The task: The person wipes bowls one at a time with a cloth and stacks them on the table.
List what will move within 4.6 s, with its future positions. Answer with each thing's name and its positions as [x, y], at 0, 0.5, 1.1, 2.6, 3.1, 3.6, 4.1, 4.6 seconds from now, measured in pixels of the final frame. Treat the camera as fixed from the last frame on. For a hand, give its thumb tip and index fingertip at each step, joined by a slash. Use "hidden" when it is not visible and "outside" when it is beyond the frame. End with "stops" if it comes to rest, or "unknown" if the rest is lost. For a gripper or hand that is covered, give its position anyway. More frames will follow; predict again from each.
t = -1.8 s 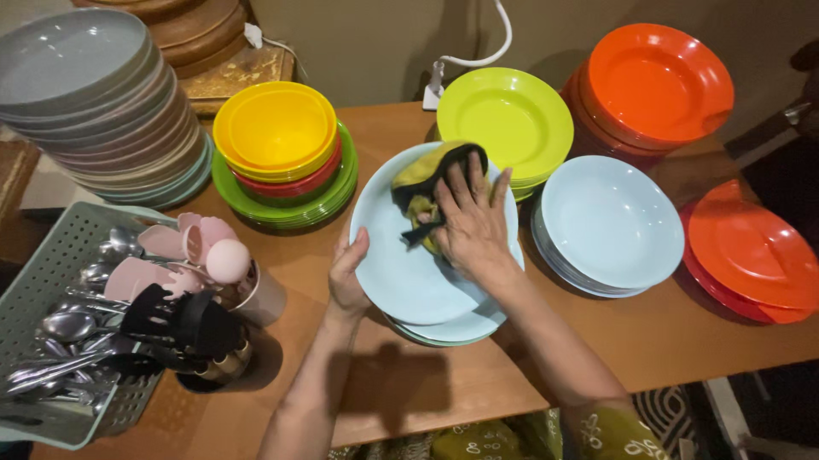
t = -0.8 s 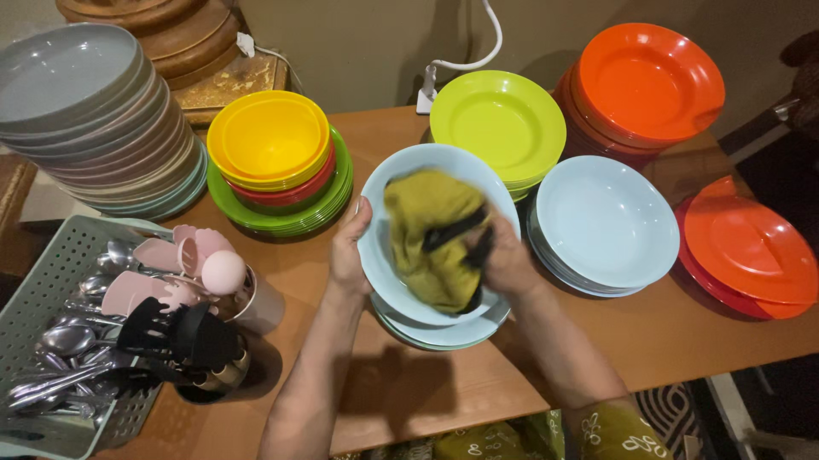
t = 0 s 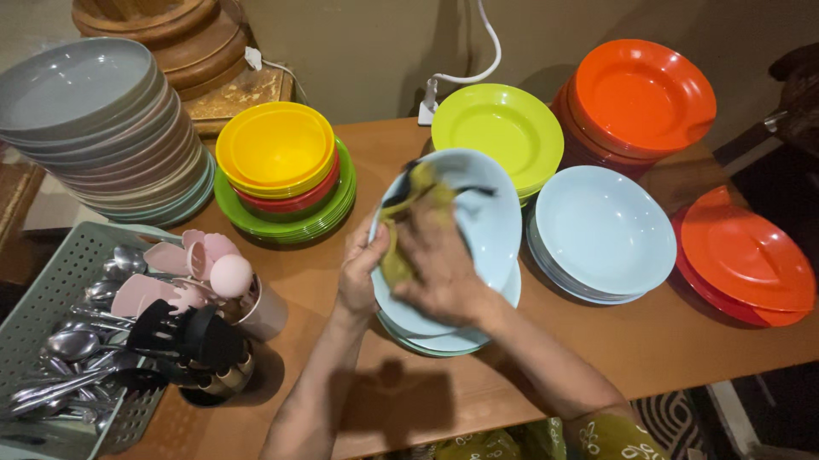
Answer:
light blue bowl: [448, 240] [438, 231] [425, 224] [424, 217] [407, 205] [442, 246] [416, 217] [440, 267]
olive green cloth with black trim: [416, 230] [466, 174] [447, 187] [472, 181] [410, 273] [467, 196] [498, 228] [504, 236]
left hand: [377, 226]/[399, 201] [369, 217]/[391, 195] [349, 214]/[372, 197] [346, 212]/[368, 184] [304, 201]/[342, 177] [367, 215]/[387, 205] [332, 229]/[345, 193] [389, 243]/[393, 214]
right hand: [397, 278]/[408, 215] [430, 217]/[447, 167] [416, 241]/[423, 189] [429, 217]/[463, 166] [393, 338]/[377, 267] [436, 221]/[438, 178] [483, 197]/[493, 184] [511, 228]/[514, 202]

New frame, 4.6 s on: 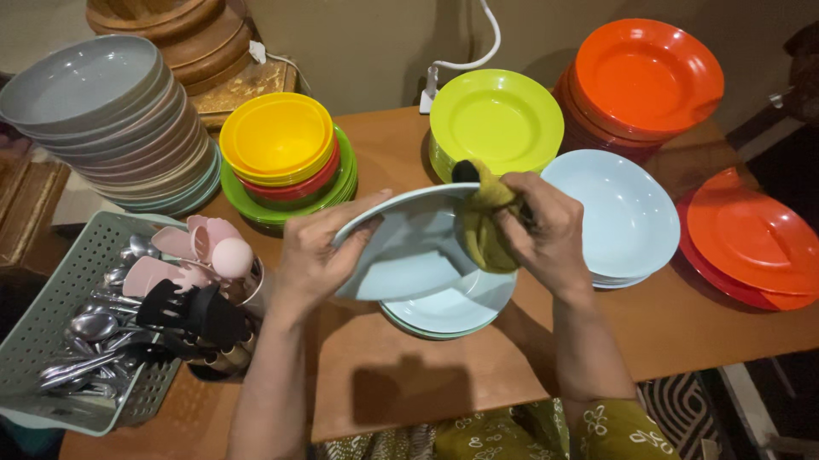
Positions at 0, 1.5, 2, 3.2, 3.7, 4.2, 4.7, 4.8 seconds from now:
light blue bowl: [416, 243] [605, 217] stops
light blue bowl: [444, 271] [444, 271] [444, 271] [425, 254] [422, 255] [417, 251] [402, 252] [401, 251]
olive green cloth with black trim: [491, 218] [738, 241] [717, 233] [468, 254] [465, 261] [459, 259] [438, 267] [425, 282]
left hand: [376, 225]/[380, 198] [544, 210]/[540, 206] [556, 219]/[522, 219] [382, 238]/[366, 208] [377, 235]/[368, 228] [369, 230]/[361, 217] [361, 244]/[366, 206] [359, 244]/[371, 206]
right hand: [498, 211]/[500, 185] [758, 240]/[740, 215] [731, 229]/[714, 205] [473, 231]/[484, 196] [465, 241]/[486, 205] [464, 242]/[480, 210] [429, 267]/[439, 213] [407, 297]/[404, 238]

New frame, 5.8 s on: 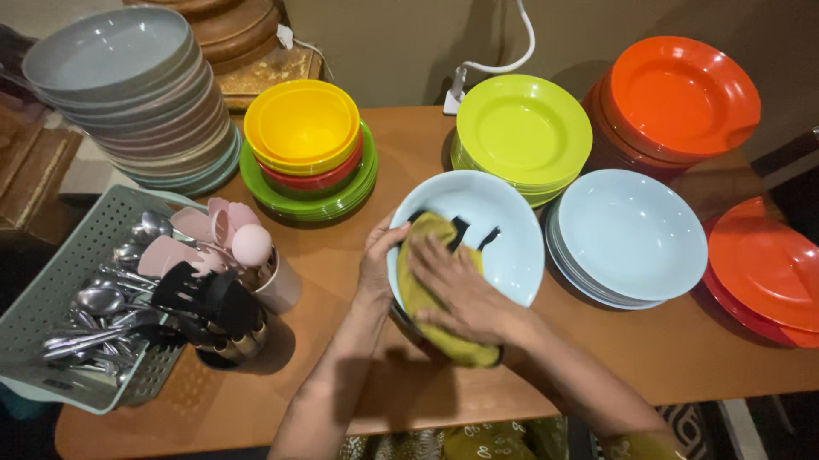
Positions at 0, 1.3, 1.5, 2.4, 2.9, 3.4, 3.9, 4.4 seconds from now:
light blue bowl: [466, 250] [451, 248] [449, 245] [449, 246] [468, 260] [473, 260] [474, 266] [467, 255]
olive green cloth with black trim: [445, 287] [445, 266] [472, 251] [445, 273] [445, 273] [448, 283] [474, 253] [513, 231]
left hand: [406, 230]/[420, 208] [396, 243]/[411, 221] [395, 243]/[414, 226] [374, 260]/[401, 235] [391, 269]/[418, 244] [389, 269]/[422, 247] [395, 268]/[429, 245] [395, 262]/[425, 235]
right hand: [425, 304]/[423, 247] [424, 296]/[412, 249] [443, 264]/[446, 215] [429, 290]/[415, 243] [422, 291]/[422, 239] [421, 309]/[418, 251] [433, 274]/[452, 213] [469, 238]/[485, 190]

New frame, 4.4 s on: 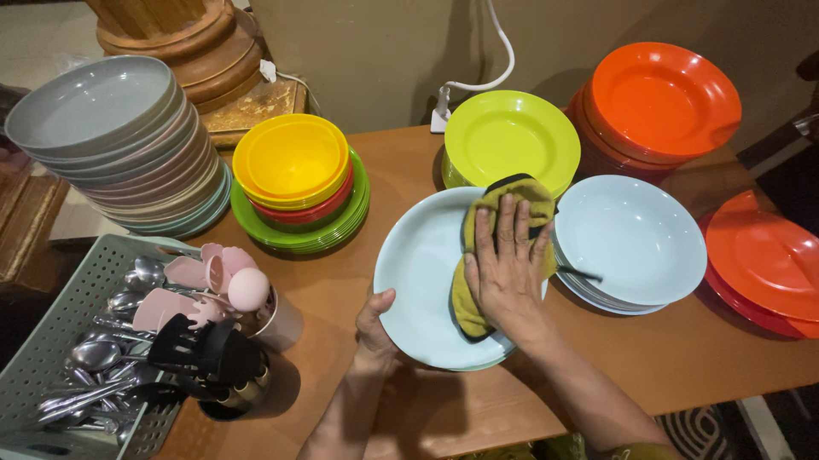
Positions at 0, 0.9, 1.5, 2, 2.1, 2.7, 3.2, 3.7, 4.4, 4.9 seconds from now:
light blue bowl: [461, 277] [437, 267] [452, 273] [439, 266] [435, 264] [455, 281] [443, 267] [434, 262] [452, 275] [439, 267]
olive green cloth with black trim: [503, 253] [463, 289] [470, 261] [460, 276] [475, 272] [438, 241] [474, 280] [418, 327] [435, 259] [413, 291]
left hand: [388, 293]/[417, 262] [365, 297]/[390, 262] [374, 290]/[400, 256] [362, 281]/[390, 252] [360, 282]/[387, 253] [378, 290]/[401, 253] [367, 288]/[392, 258] [355, 279]/[391, 261] [369, 285]/[395, 260] [357, 280]/[384, 253]
right hand: [460, 263]/[471, 215] [430, 305]/[433, 250] [429, 262]/[453, 209] [434, 288]/[432, 236] [445, 281]/[453, 231] [416, 256]/[398, 208] [433, 284]/[453, 230] [402, 350]/[383, 303] [402, 273]/[412, 215] [388, 320]/[370, 262]

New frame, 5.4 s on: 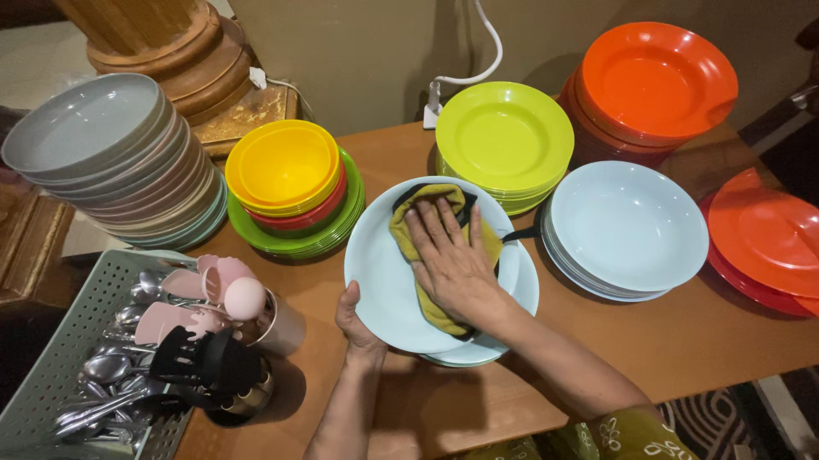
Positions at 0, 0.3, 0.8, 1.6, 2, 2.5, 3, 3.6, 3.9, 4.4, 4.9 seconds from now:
light blue bowl: [431, 264] [432, 264] [418, 256] [414, 256] [424, 260] [453, 274] [414, 254] [408, 251] [408, 249] [430, 259] [428, 260]
olive green cloth with black trim: [444, 253] [411, 288] [460, 233] [426, 308] [448, 256] [448, 237] [467, 229] [407, 301] [443, 247] [413, 280] [464, 228]
left hand: [351, 285]/[380, 256] [351, 286]/[377, 253] [337, 285]/[362, 254] [326, 275]/[359, 248] [341, 282]/[370, 254] [374, 285]/[400, 256] [336, 288]/[359, 253] [324, 275]/[356, 247] [323, 274]/[348, 243] [343, 277]/[373, 248] [340, 276]/[369, 247]
right hand: [413, 266]/[411, 213] [386, 315]/[373, 257] [427, 241]/[432, 189] [409, 325]/[381, 290] [418, 265]/[415, 213] [417, 249]/[412, 199] [417, 246]/[449, 179] [391, 334]/[362, 287] [442, 258]/[430, 210] [385, 318]/[376, 252] [435, 240]/[439, 186]

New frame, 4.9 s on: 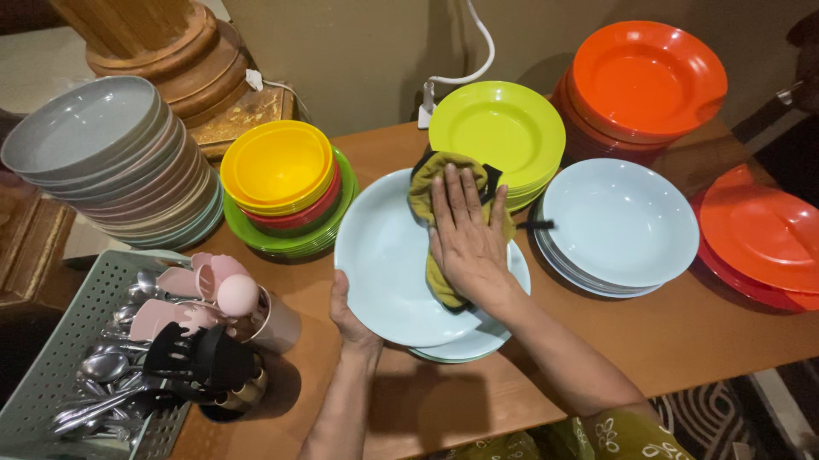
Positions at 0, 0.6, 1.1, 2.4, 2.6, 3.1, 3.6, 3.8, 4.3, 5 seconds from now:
light blue bowl: [424, 257] [441, 269] [443, 264] [445, 275] [431, 272] [448, 274] [426, 268] [451, 279] [411, 257] [440, 190]
olive green cloth with black trim: [458, 225] [449, 236] [422, 311] [402, 259] [466, 226] [442, 277] [470, 288] [435, 274] [447, 286] [527, 236]
left hand: [336, 273]/[365, 245] [353, 269]/[382, 245] [358, 269]/[393, 248] [363, 273]/[387, 248] [356, 282]/[380, 257] [373, 285]/[396, 261] [347, 282]/[372, 256] [377, 282]/[397, 261] [335, 261]/[360, 237] [340, 204]/[365, 199]
right hand: [429, 237]/[433, 183] [430, 248]/[419, 200] [398, 333]/[396, 275] [388, 270]/[375, 226] [434, 235]/[440, 186] [405, 292]/[417, 235] [421, 311]/[443, 239] [394, 305]/[406, 229] [421, 341]/[422, 255] [537, 220]/[519, 201]

